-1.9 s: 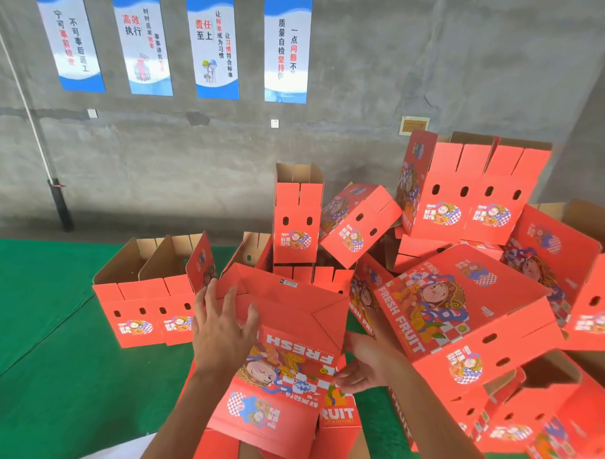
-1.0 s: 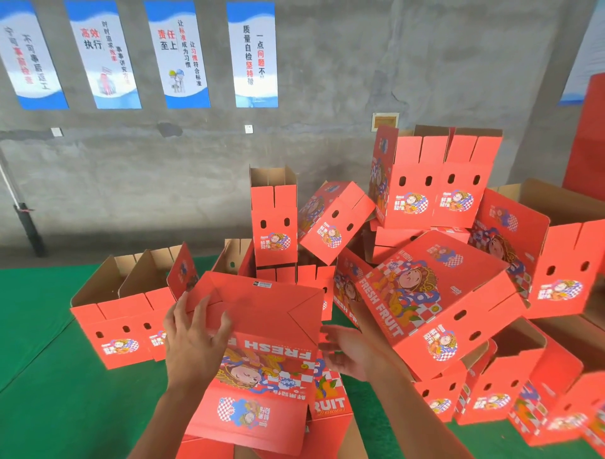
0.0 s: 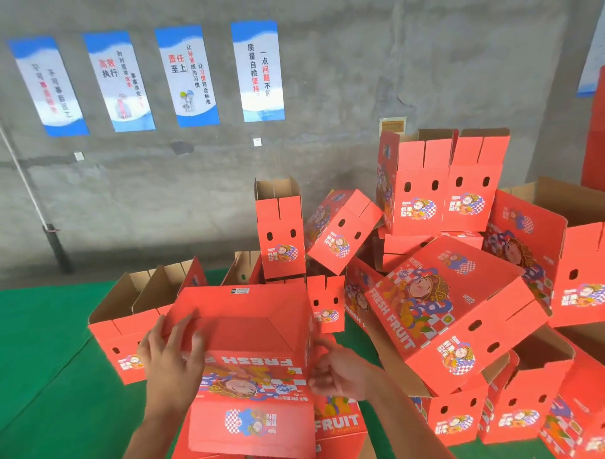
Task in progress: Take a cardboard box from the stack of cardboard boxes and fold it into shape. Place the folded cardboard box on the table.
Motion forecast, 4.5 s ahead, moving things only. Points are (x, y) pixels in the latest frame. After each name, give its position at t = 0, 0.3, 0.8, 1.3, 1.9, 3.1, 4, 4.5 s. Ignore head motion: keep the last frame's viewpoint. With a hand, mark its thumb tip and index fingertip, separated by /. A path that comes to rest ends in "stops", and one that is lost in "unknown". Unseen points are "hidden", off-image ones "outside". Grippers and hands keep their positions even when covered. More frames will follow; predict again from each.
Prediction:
red Fresh Fruit cardboard box: (251, 364) (207, 336) (109, 384) (78, 403) (86, 369) (81, 382) stops
red Fresh Fruit cardboard box: (336, 426) (336, 426) (336, 426) (336, 426) (336, 426) (269, 414) (241, 389) (236, 371)
left hand: (200, 334)/(197, 317) (119, 361)/(134, 353) (60, 458)/(79, 449) (10, 411)/(64, 400) (27, 399)/(42, 395) outside/(212, 428) (174, 413)/(187, 409) (120, 308)/(112, 294)
right hand: (321, 372)/(308, 344) (245, 329)/(223, 306) (96, 428)/(58, 402) outside (83, 442)/(71, 426) (340, 429)/(358, 417) (320, 373)/(316, 357) (335, 291)/(322, 291)

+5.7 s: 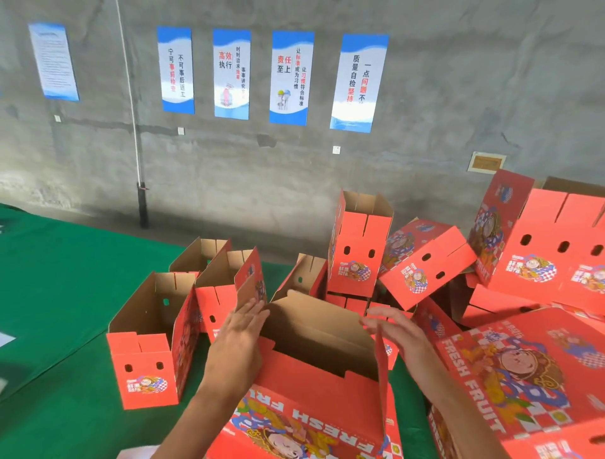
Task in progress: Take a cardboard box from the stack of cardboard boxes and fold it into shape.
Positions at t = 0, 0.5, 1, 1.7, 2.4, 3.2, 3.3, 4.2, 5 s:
red Fresh Fruit cardboard box: (317, 383) (314, 384) (319, 383) (318, 387) (317, 393) (315, 414) (315, 413) (187, 370) (157, 314)
left hand: (250, 336)/(267, 306) (268, 360)/(288, 359) (279, 339)/(269, 296) (276, 328)/(282, 327) (296, 334)/(288, 324) (281, 326)/(255, 314) (279, 326)/(253, 316) (173, 389)/(182, 401) (153, 344)/(184, 352)
right hand: (378, 322)/(362, 318) (356, 310)/(376, 332) (352, 341)/(355, 322) (344, 339)/(338, 332) (339, 350)/(347, 331) (368, 421)/(361, 430) (366, 426)/(358, 426) (207, 372)/(196, 334) (182, 419)/(173, 378)

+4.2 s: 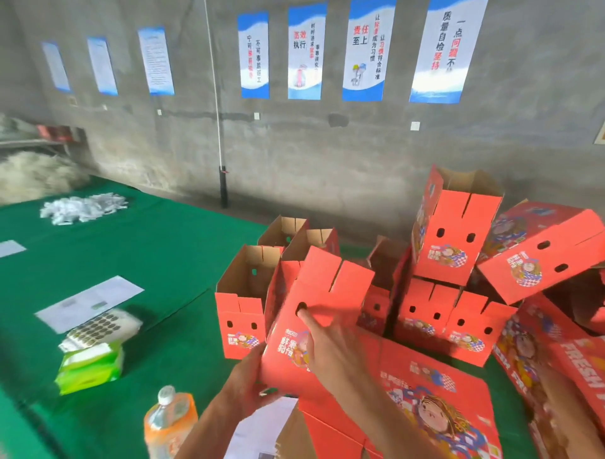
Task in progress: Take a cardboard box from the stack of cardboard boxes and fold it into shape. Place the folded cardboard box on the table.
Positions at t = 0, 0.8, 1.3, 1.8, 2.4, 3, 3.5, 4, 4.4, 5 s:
red Fresh Fruit cardboard box: (317, 326) (264, 273) (272, 264) (333, 319) stops
red Fresh Fruit cardboard box: (416, 407) (416, 407) (416, 407) (416, 407) (403, 434) (420, 380) (439, 321) (444, 358) (435, 375) (431, 400)
left hand: (274, 346)/(280, 358) (252, 306)/(275, 316) (282, 312)/(298, 318) (357, 408)/(349, 385) outside/(344, 408) (353, 397)/(352, 407) (332, 269)/(339, 269) (344, 244)/(351, 237) (366, 294)/(378, 305) (416, 336)/(404, 357)
right hand: (308, 336)/(297, 300) (275, 374)/(267, 338) (288, 341)/(286, 323) (425, 436)/(426, 417) outside (529, 454)/(528, 442) (590, 327)/(572, 327) (583, 341)/(585, 362) (581, 362)/(588, 386) (584, 357)/outside

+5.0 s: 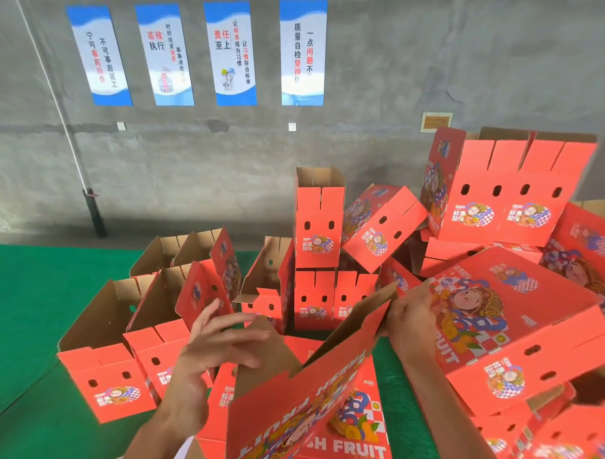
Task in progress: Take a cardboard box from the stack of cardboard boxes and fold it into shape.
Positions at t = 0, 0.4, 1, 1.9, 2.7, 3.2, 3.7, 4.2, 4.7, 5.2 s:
red Fresh Fruit cardboard box: (302, 383) (304, 374) (338, 366) (329, 379) (326, 379) (311, 373) (242, 284) (140, 269) (131, 278) (131, 286)
left hand: (255, 337)/(260, 357) (270, 382)/(277, 343) (278, 329)/(289, 287) (304, 320)/(307, 295) (286, 300)/(269, 297) (278, 294)/(257, 294) (144, 246)/(175, 255) (63, 283)/(70, 297) (66, 297)/(39, 297) (225, 332)/(225, 314)
right hand: (403, 304)/(417, 293) (399, 301)/(413, 283) (405, 330)/(409, 283) (365, 331)/(355, 318) (397, 349)/(388, 370) (393, 351)/(376, 365) (244, 285)/(249, 267) (102, 314)/(121, 282) (115, 318)/(110, 292) (243, 338)/(241, 320)

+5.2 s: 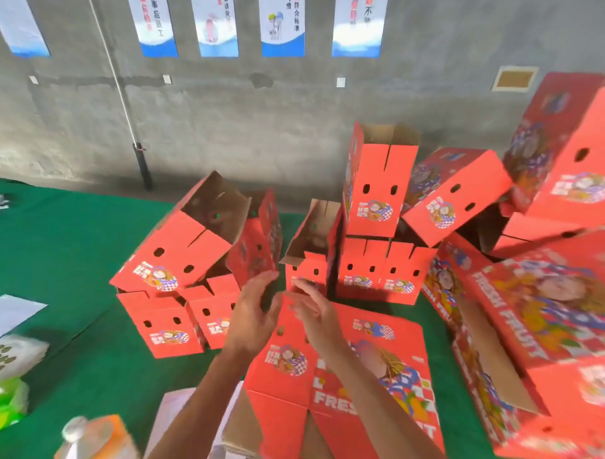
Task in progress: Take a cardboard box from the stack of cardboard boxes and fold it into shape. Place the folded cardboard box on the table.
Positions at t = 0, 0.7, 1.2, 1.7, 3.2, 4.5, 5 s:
red Fresh Fruit cardboard box: (345, 379) (355, 391) (349, 382) (369, 339) (414, 302) (397, 327) (379, 318)
left hand: (279, 294)/(279, 276) (328, 424)/(315, 385) outside/(299, 418) (295, 338)/(285, 314) (345, 280)/(354, 265) (400, 303)/(374, 287) (381, 304)/(340, 250)
right hand: (296, 302)/(294, 283) outside/(364, 411) (385, 443)/(368, 422) (414, 304)/(398, 287) (522, 214)/(489, 233) (394, 295)/(398, 257) (432, 293)/(423, 309)

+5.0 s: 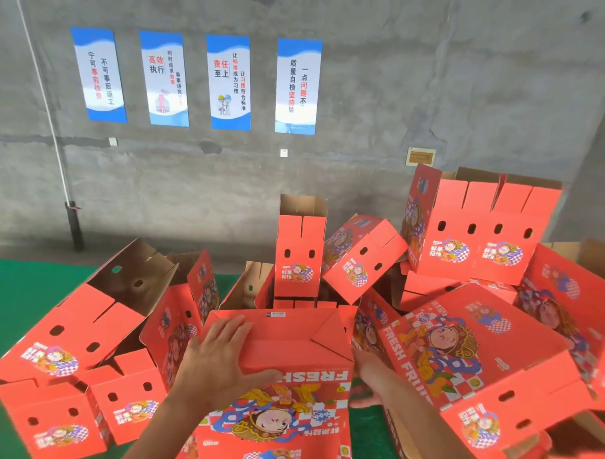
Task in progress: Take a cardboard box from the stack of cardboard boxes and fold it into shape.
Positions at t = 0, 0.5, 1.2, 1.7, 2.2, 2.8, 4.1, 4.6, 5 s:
red Fresh Fruit cardboard box: (279, 383) (269, 389) (257, 392) (274, 376) (428, 257) outside (588, 268) (596, 270) (596, 270)
left hand: (278, 369)/(251, 316) (260, 381)/(258, 334) (226, 393)/(227, 342) (235, 384)/(241, 334) (355, 321)/(343, 268) (602, 249)/(600, 225) (543, 321)/(491, 270) (412, 318)/(390, 288) (246, 445)/(229, 408)
right hand: (340, 351)/(335, 369) (339, 341)/(337, 348) (331, 380)/(330, 379) (359, 378)/(338, 358) (468, 268)/(444, 232) outside outside (438, 321)/(436, 315) (315, 450)/(317, 433)

